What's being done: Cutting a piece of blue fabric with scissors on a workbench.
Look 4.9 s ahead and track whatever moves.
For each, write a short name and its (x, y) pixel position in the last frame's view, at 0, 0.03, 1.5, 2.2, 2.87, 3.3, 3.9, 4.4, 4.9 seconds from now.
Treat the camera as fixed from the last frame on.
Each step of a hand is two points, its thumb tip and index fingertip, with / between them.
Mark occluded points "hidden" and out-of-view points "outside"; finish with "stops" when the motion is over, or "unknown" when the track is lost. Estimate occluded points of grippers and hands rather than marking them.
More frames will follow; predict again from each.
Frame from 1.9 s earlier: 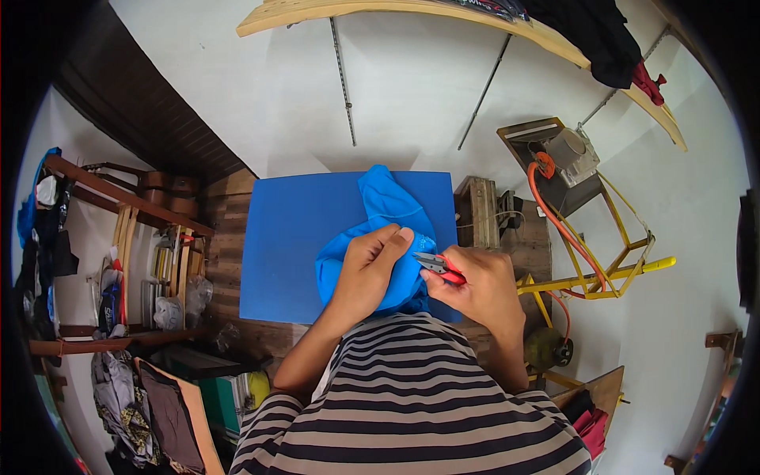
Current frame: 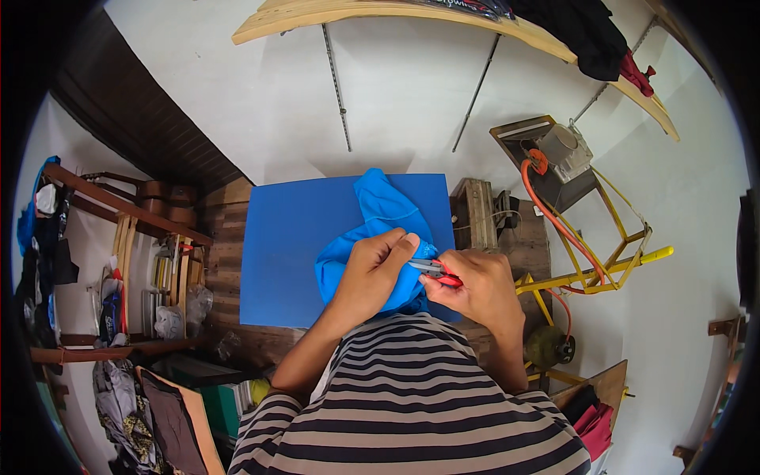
red-handled thread snips: (436, 271) (435, 271) (443, 270) (440, 269) (444, 270) (445, 273) (444, 279) (451, 265) (440, 309)
right hand: (427, 280)/(452, 271) (427, 280)/(452, 272) (428, 281)/(454, 276) (424, 283)/(450, 271) (427, 282)/(453, 276) (429, 285)/(455, 276) (428, 288)/(455, 282) (431, 291)/(453, 279) (426, 323)/(443, 305)

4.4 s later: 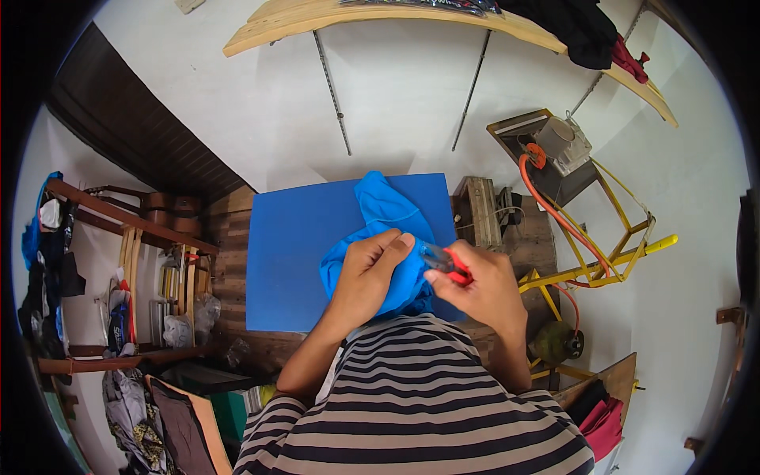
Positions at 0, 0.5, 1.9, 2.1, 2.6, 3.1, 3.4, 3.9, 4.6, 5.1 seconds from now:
bright blue fabric garment: (389, 230) hidden hidden hidden (407, 239) (409, 243) (409, 243) (408, 243) (411, 254) (413, 254)
red-handled thread snips: (446, 264) (437, 308) (449, 269) (447, 270) (447, 270) (449, 270) (449, 270) (453, 265) (498, 221) (470, 223)
right hand: (427, 290)/(449, 278) (424, 322)/(441, 304) (434, 283)/(460, 275) (433, 281)/(454, 274) (435, 282)/(457, 275) (437, 279)/(458, 276) (436, 281)/(460, 278) (433, 277)/(458, 271) (474, 216)/(471, 229) (442, 227)/(440, 233)

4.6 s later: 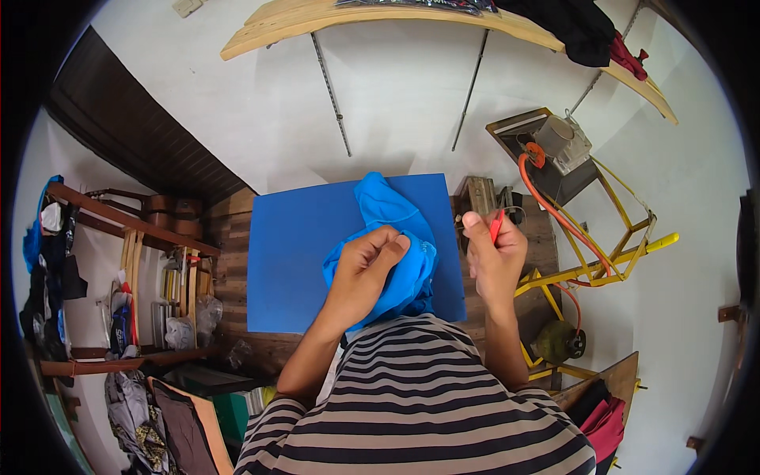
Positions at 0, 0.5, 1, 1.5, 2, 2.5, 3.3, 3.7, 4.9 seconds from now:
bright blue fabric garment: (408, 255) (411, 256) (410, 251) (404, 244) (402, 237) (402, 239) (400, 240) (400, 237) (410, 247)
red-handled thread snips: (496, 221) (468, 223) (480, 218) (486, 212) (446, 253) (448, 254) (442, 259) (429, 265) (499, 225)
left hand: (406, 239)/(398, 265) (402, 227)/(408, 241) (410, 283)/(403, 294) (402, 262)/(395, 271) (408, 269)/(393, 279) (409, 271)/(394, 281) (401, 261)/(394, 270) (401, 257)/(393, 266) (401, 265)/(392, 263)
right hand: (471, 216)/(469, 230) (440, 228)/(438, 234) (452, 218)/(451, 217) (461, 209)/(478, 198) (434, 262)/(454, 248) (437, 258)/(453, 249) (425, 268)/(444, 254) (416, 272)/(430, 254) (468, 224)/(476, 237)

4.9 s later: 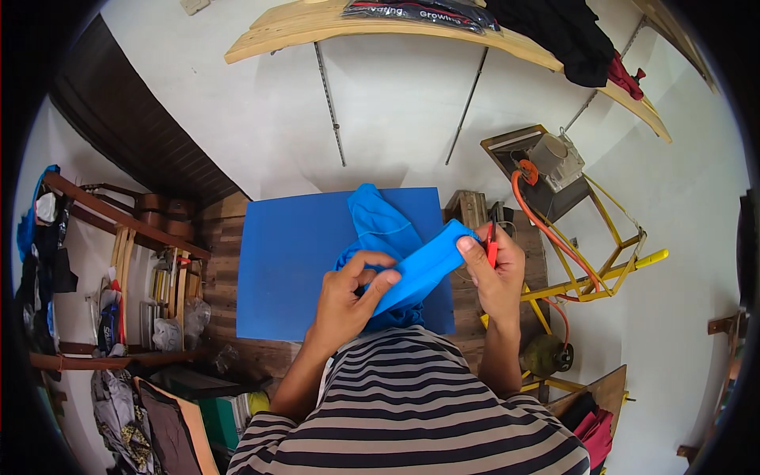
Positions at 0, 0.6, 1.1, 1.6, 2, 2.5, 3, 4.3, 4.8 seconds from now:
bright blue fabric garment: (404, 261) (394, 259) (386, 252) (381, 250) (386, 250) (398, 258) (396, 255) (381, 246) (383, 247)
red-handled thread snips: (492, 242) (445, 214) (423, 249) (413, 260) (418, 261) (507, 224) (453, 201) (412, 261) (407, 274)
left hand: (395, 278)/(386, 276) (377, 279)/(397, 256) (374, 276)/(395, 255) (376, 276)/(393, 254) (373, 274)/(388, 254) (386, 269)/(379, 281) (380, 282)/(398, 260) (374, 273)/(391, 247) (372, 273)/(389, 245)
right hand: (461, 241)/(468, 254) (430, 213)/(441, 217) (412, 255)/(424, 239) (405, 266)/(417, 252) (404, 267)/(414, 253) (479, 224)/(483, 235) (439, 197)/(442, 199) (399, 266)/(417, 256) (393, 280)/(408, 265)

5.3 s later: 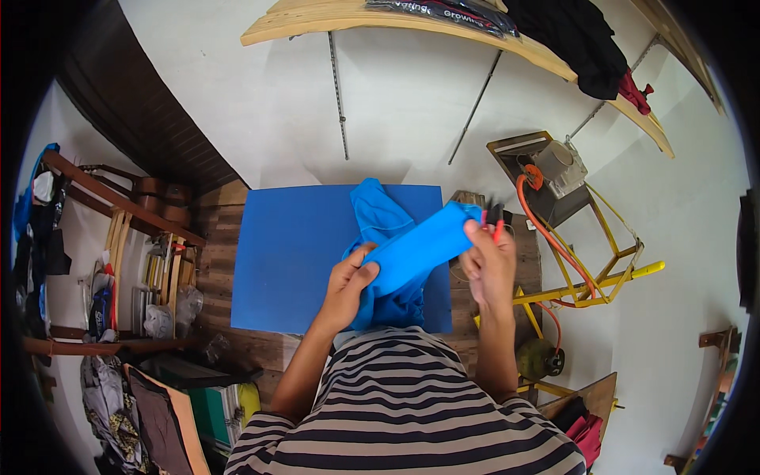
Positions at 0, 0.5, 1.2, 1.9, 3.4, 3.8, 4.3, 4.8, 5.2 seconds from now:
bright blue fabric garment: (403, 254) (409, 256) (390, 253) (385, 251) (395, 255) (408, 250) (398, 253) (378, 255) (379, 253)
red-handled thread snips: (494, 221) (502, 186) (424, 252) (414, 262) (454, 225) (519, 206) (481, 173) (416, 260) (413, 264)
left hand: (371, 261)/(380, 257) (398, 302)/(400, 291) (361, 276)/(391, 258) (367, 273)/(393, 259) (358, 276)/(395, 263) (373, 265)/(365, 276) (349, 311)/(373, 302) (342, 286)/(376, 265) (352, 285)/(385, 269)
right hand: (467, 225)/(479, 243) (483, 184)/(488, 202) (411, 258)/(429, 245) (402, 265)/(422, 257) (436, 229)/(435, 234) (495, 212)/(497, 230) (461, 164)/(462, 177) (405, 267)/(420, 248) (402, 269)/(422, 262)

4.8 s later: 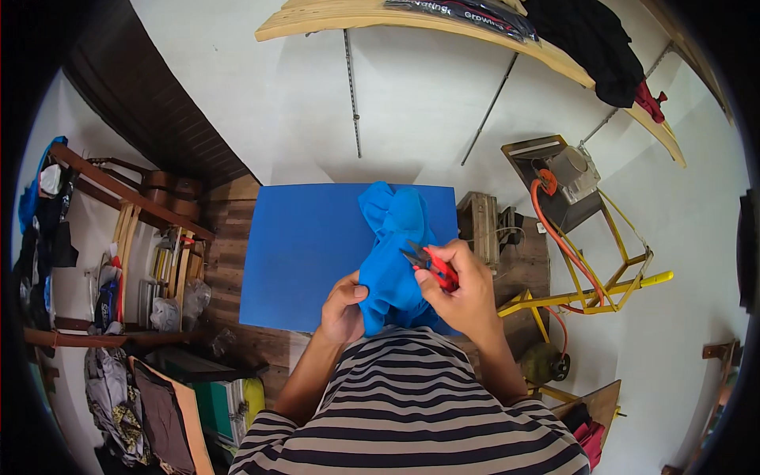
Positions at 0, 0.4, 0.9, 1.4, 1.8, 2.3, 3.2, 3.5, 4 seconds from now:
bright blue fabric garment: (394, 259) (395, 256) (398, 251) (402, 252) (406, 260) (418, 262) (396, 272) (384, 273) (387, 272)
red-handled thread snips: (432, 265) (429, 269) (416, 284) (420, 294) (453, 254) (499, 240) (460, 209) (425, 252) (424, 258)
left hand: (357, 289)/(392, 268) (367, 288)/(400, 273) (371, 286)/(401, 266) (372, 288)/(405, 265) (382, 281)/(411, 262) (408, 297)/(386, 293) (324, 296)/(364, 263) (322, 293)/(359, 258) (336, 298)/(370, 257)
right hand: (421, 272)/(437, 253) (418, 273)/(439, 267) (404, 288)/(421, 276) (404, 299)/(416, 285) (425, 259)/(431, 248) (474, 236)/(474, 243) (451, 213)/(451, 218) (418, 256)/(429, 254) (415, 261)/(429, 258)

